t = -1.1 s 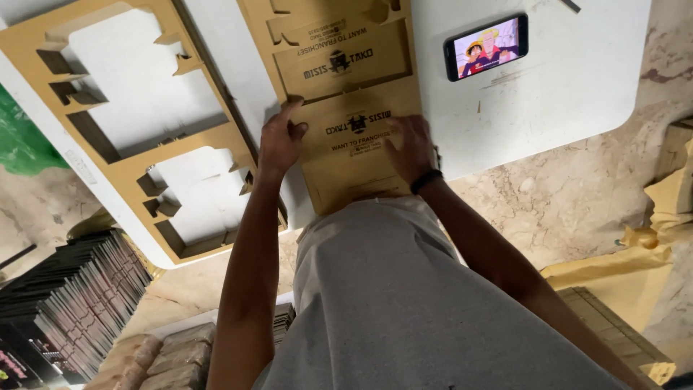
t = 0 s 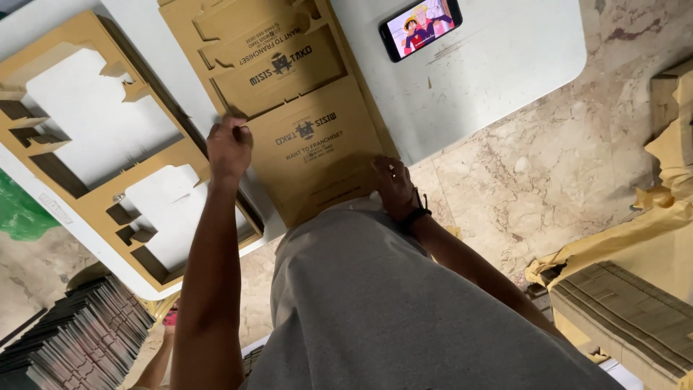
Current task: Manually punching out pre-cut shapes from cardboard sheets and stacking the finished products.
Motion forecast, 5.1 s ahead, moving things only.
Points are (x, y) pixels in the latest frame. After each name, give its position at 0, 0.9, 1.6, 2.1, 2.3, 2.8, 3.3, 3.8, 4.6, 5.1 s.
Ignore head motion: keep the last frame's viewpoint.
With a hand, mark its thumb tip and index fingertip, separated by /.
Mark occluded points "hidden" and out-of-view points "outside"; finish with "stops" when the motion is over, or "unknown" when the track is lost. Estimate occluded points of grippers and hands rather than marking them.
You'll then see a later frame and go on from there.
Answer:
left hand: (243, 126)/(242, 120) (248, 141)/(232, 126) (248, 136)/(238, 133) (258, 135)/(238, 117) (253, 133)/(241, 137) (266, 140)/(258, 155) (256, 165)/(241, 147) (266, 170)/(259, 172) (280, 186)/(263, 187) (289, 182)/(267, 180)
right hand: (382, 175)/(373, 159) (382, 190)/(371, 160) (264, 146)/(281, 163) (269, 145)/(278, 157) (266, 141)/(276, 157) (280, 141)/(288, 155) (266, 137)/(286, 162) (263, 166)/(281, 174) (288, 184)/(301, 187) (292, 183)/(303, 188)

